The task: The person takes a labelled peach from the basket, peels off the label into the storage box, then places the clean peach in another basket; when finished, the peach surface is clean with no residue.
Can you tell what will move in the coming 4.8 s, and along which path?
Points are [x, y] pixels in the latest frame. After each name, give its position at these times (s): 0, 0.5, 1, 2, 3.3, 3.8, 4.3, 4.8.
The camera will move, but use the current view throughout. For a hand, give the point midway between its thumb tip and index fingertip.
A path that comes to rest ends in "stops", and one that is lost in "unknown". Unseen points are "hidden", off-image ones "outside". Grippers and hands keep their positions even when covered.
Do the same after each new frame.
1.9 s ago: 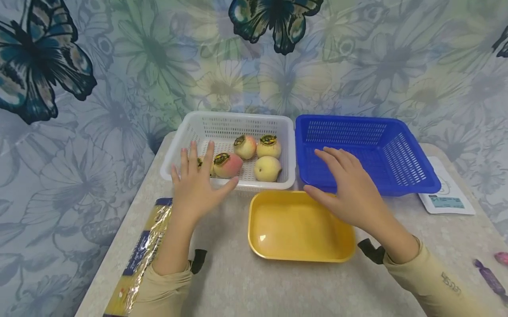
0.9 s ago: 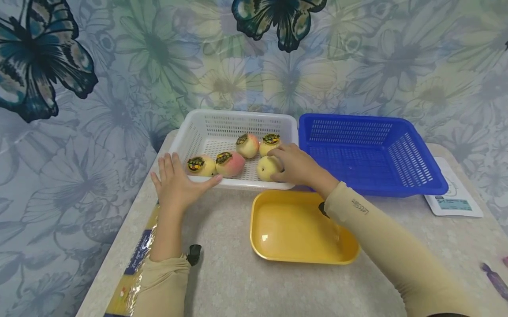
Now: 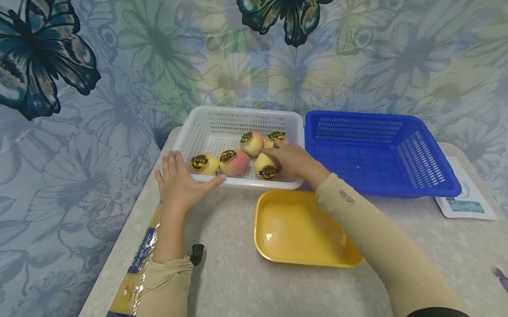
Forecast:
yellow-pink peach: [268, 166] [267, 167] [266, 167] [266, 164] [300, 158] [303, 168] [308, 176] [308, 178]
round black-and-yellow label with white back: [268, 172] [264, 175] [256, 171] [257, 165] [294, 153] [299, 164] [304, 172] [306, 175]
right hand: [259, 165] [260, 167] [259, 167] [257, 165] [291, 161] [296, 169] [301, 178] [306, 177]

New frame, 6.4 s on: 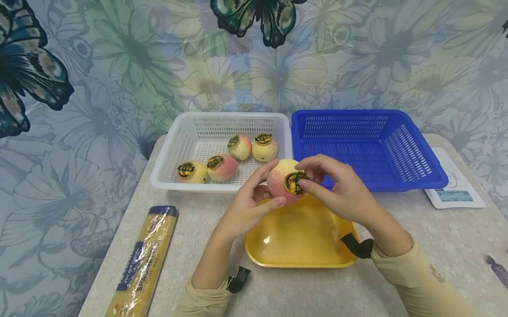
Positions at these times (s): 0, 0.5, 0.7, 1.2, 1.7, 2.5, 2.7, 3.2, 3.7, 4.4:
yellow-pink peach: [287, 181] [284, 179] [284, 179] [281, 178] [278, 176] stops
round black-and-yellow label with white back: [296, 182] [304, 175] [303, 177] [304, 170] [326, 180] [312, 221] [312, 222] stops
left hand: [274, 180] [272, 178] [271, 178] [268, 176] [264, 175] stops
right hand: [293, 178] [304, 181] [302, 181] [303, 180] [325, 187] [308, 222] [307, 222] [301, 223] [304, 214] [387, 179]

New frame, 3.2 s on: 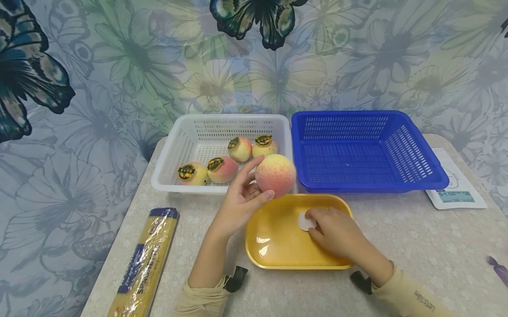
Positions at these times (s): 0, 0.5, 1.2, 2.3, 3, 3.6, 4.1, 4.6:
yellow-pink peach: [275, 175] [275, 175] [277, 176] [322, 153] [371, 156] [379, 162] [380, 169] [386, 174]
left hand: [262, 175] [262, 175] [265, 175] [318, 151] [370, 152] [377, 156] [378, 165] [379, 166]
right hand: [302, 224] [305, 216] [387, 180] [416, 174] stops

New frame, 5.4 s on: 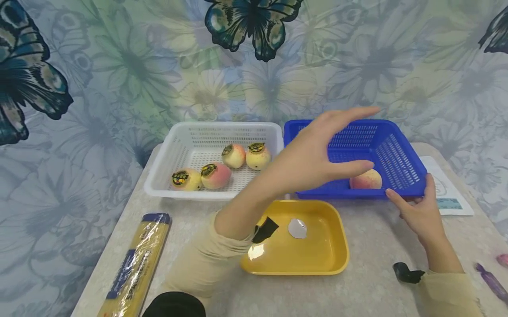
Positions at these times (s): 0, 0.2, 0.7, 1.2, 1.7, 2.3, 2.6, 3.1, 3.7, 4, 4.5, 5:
yellow-pink peach: [216, 175] [216, 175] [216, 175] [216, 175] [216, 175] [216, 175] [216, 175] [215, 177] [217, 178] [218, 178] [226, 171] [238, 165]
round black-and-yellow label with white back: [209, 170] [209, 170] [209, 170] [209, 170] [209, 170] [209, 170] [209, 170] [209, 173] [211, 174] [212, 174] [219, 166] [235, 158]
left hand: [367, 138] [300, 141] [195, 162] [174, 174] [169, 179] [167, 180] unknown
right hand: [402, 181] [401, 182] [404, 184] [378, 177] [291, 162] [221, 169] [212, 171] [211, 178] [210, 177] [210, 177] [216, 172] [230, 167]

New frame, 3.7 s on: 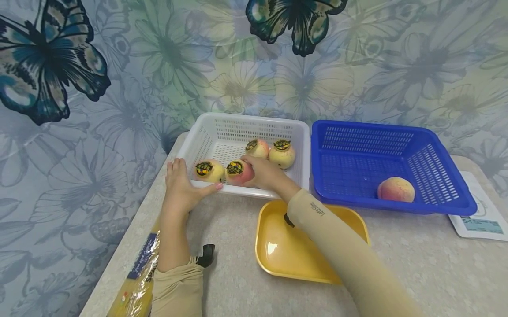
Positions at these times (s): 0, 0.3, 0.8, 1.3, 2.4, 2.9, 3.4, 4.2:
yellow-pink peach: [240, 173] [241, 173] [250, 167] [266, 162] [289, 178] [286, 182] stops
round black-and-yellow label with white back: [234, 168] [235, 169] [245, 161] [264, 155] [290, 171] [289, 175] [295, 181] [298, 186]
right hand: [234, 171] [234, 171] [241, 167] [259, 164] [285, 178] [284, 181] [291, 178] [297, 184]

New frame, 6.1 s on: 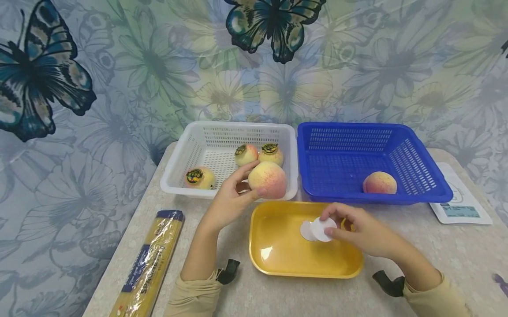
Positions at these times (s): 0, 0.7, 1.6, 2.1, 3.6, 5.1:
yellow-pink peach: [268, 180] [266, 180] [267, 180] [268, 181] [271, 183] [289, 183]
round black-and-yellow label with white back: [323, 229] [318, 255] [320, 258] [316, 258] [302, 251] [307, 259]
left hand: [256, 175] [256, 175] [256, 176] [257, 176] [261, 177] [281, 180]
right hand: [317, 227] [308, 254] [312, 257] [307, 255] [299, 255] [347, 211]

